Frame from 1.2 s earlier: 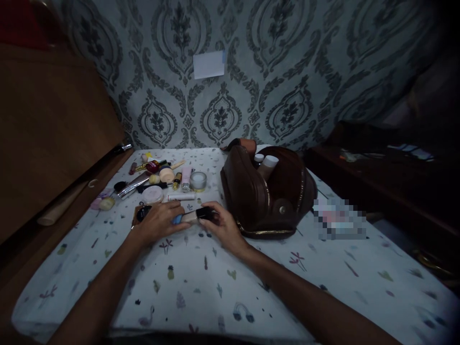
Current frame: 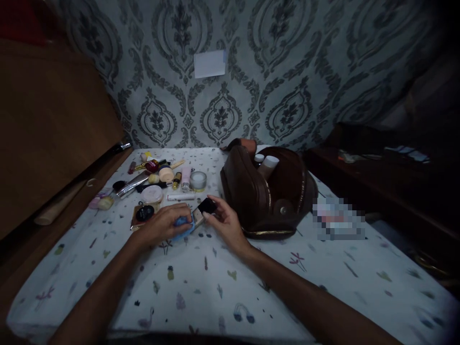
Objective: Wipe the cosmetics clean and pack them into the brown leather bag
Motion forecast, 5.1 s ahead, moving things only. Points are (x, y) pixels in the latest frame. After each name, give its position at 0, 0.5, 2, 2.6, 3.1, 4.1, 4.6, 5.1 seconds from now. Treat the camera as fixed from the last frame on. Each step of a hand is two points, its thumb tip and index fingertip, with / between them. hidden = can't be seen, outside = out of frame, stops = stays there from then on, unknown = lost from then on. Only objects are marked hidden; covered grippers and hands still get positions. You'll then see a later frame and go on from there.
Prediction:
blue cleaning cloth: (184, 226) (191, 225) (186, 235) (188, 235) (189, 248) (189, 226) (206, 217) (196, 231)
foundation bottle with black cap: (201, 212) (202, 214) (201, 240) (202, 232) (205, 220) (204, 236) (210, 222) (211, 223)
left hand: (192, 224)/(189, 226) (192, 209)/(201, 198) (197, 213)/(200, 211) (195, 209)/(191, 211) (202, 228)/(195, 237) (192, 210)/(191, 202) (205, 226)/(212, 215) (197, 217)/(206, 210)
right hand: (203, 213)/(206, 197) (199, 221)/(203, 204) (200, 218)/(196, 214) (203, 213)/(202, 209) (210, 206)/(210, 207) (201, 218)/(199, 217) (208, 205)/(207, 210) (210, 204)/(205, 211)

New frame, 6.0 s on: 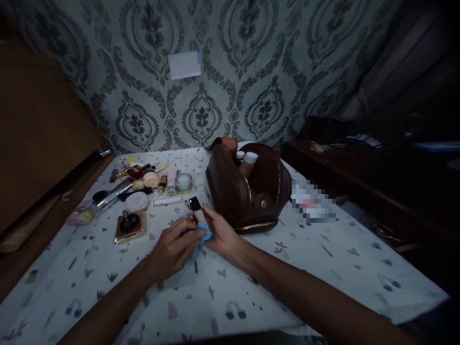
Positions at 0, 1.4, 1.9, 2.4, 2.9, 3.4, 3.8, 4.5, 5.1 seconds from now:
blue cleaning cloth: (201, 240) (174, 240) (191, 260) (194, 272) (206, 264) (238, 235) (225, 230) (234, 192) (227, 198)
foundation bottle with black cap: hidden (193, 249) (205, 215) (196, 225) (238, 238) (263, 202) (259, 185) (266, 157) (274, 165)
left hand: (196, 239)/(209, 232) (183, 215)/(180, 225) (195, 223)/(195, 212) (206, 240)/(201, 225) (223, 244)/(224, 226) (259, 213)/(250, 194) (235, 172)/(227, 179) (253, 150)/(238, 170) (239, 162)/(239, 170)

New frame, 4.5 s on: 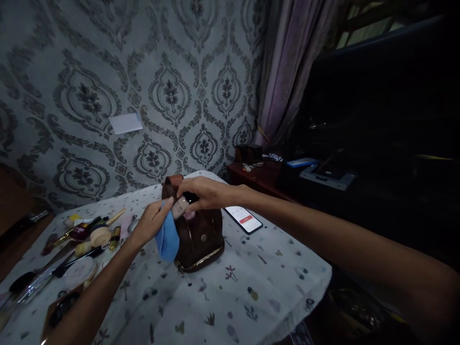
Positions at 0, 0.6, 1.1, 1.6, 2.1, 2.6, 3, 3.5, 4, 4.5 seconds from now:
blue cleaning cloth: (167, 238) (165, 244) (165, 244) (165, 244) stops
foundation bottle with black cap: (182, 205) (199, 204) hidden hidden hidden (194, 202) stops
left hand: (175, 198)/(172, 214) (170, 208)/(176, 212) (169, 209)/(176, 212) (169, 211)/(176, 211) stops
right hand: (186, 211)/(178, 201) (202, 205)/(198, 198) (196, 206)/(194, 207) (190, 206)/(191, 207) (190, 207)/(192, 208) (205, 225)/(201, 224) unknown

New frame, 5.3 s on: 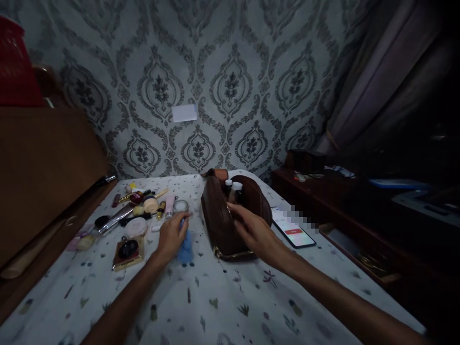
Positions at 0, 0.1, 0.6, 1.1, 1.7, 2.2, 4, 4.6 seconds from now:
blue cleaning cloth: (185, 249) (175, 250) (167, 250) (166, 249) (161, 243) (162, 247) hidden (176, 284)
pale pink tube: (170, 204) (170, 204) (170, 204) (170, 204) (170, 204) (170, 205) (175, 220) (179, 222)
slim white cosmetic stick: (157, 228) (157, 228) (157, 228) (172, 235) (172, 234) (172, 235) hidden (158, 240)
left hand: (186, 219)/(190, 217) (175, 222)/(179, 221) (160, 224)/(164, 220) (160, 222)/(163, 220) (163, 216)/(159, 214) (173, 216)/(168, 212) unknown
right hand: (235, 220)/(223, 205) (234, 224)/(224, 207) (184, 241)/(175, 230) (178, 242)/(173, 235) (179, 243)/(172, 235) (178, 242)/(172, 236) (179, 229)/(174, 227) (181, 233)/(180, 221)

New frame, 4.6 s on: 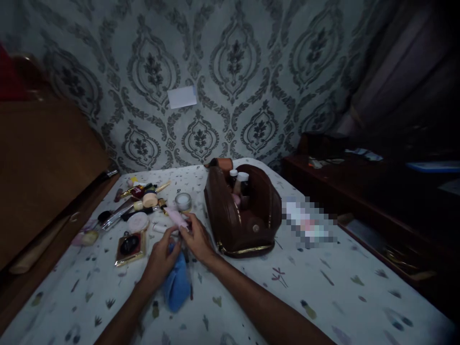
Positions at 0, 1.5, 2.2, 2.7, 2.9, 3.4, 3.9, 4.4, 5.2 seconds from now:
blue cleaning cloth: (176, 283) (145, 265) (133, 249) (133, 249) (133, 249) (138, 260) (150, 251) (189, 243) (172, 243)
pale pink tube: (177, 218) (167, 226) (161, 250) (154, 227) stops
round glass jar with gold lid: (183, 201) (183, 201) (184, 201) (186, 214) (190, 225) (186, 238) (187, 240) (187, 239) (189, 237)
left hand: (180, 240)/(179, 229) (141, 229)/(137, 229) (188, 206)/(184, 191) (185, 220)/(189, 206) (177, 225)/(186, 219) (139, 271)/(137, 247) (147, 254)/(153, 240) (191, 239)/(190, 234) (174, 241)/(183, 224)
right hand: (181, 228)/(180, 216) (177, 238)/(170, 226) (172, 247)/(162, 240) (190, 227)/(196, 205) (183, 228)/(186, 211) (180, 253)/(186, 218) (181, 255)/(181, 233) (183, 250)/(181, 240) (179, 251)/(184, 227)

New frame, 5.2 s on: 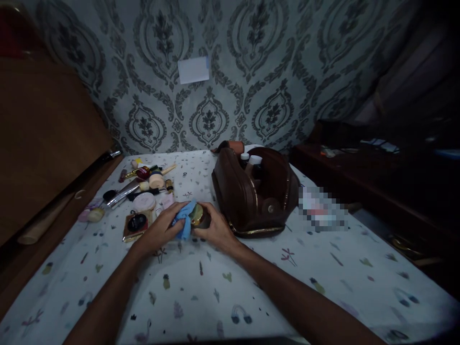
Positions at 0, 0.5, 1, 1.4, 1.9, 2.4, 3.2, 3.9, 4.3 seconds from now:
blue cleaning cloth: (185, 219) (192, 223) (192, 226) (190, 228) (183, 217) (183, 219) stops
round glass jar with gold lid: (199, 217) (202, 217) (199, 219) (199, 227) (200, 217) (199, 221) (200, 216) (198, 212) (195, 212)
left hand: (187, 218)/(195, 203) (197, 227)/(195, 202) (196, 228)/(194, 209) (191, 217)/(187, 221) (184, 208)/(188, 205) (186, 209)/(186, 214) (191, 215)/(191, 208) (194, 218)/(194, 203) (194, 229)/(192, 201)
right hand: (191, 229)/(195, 207) (194, 227)/(196, 210) (193, 233)/(192, 206) (193, 238)/(186, 218) (188, 231)/(191, 209) (197, 216)/(192, 210) (198, 214)/(191, 206) (202, 209)/(196, 206) (198, 214)/(195, 206)

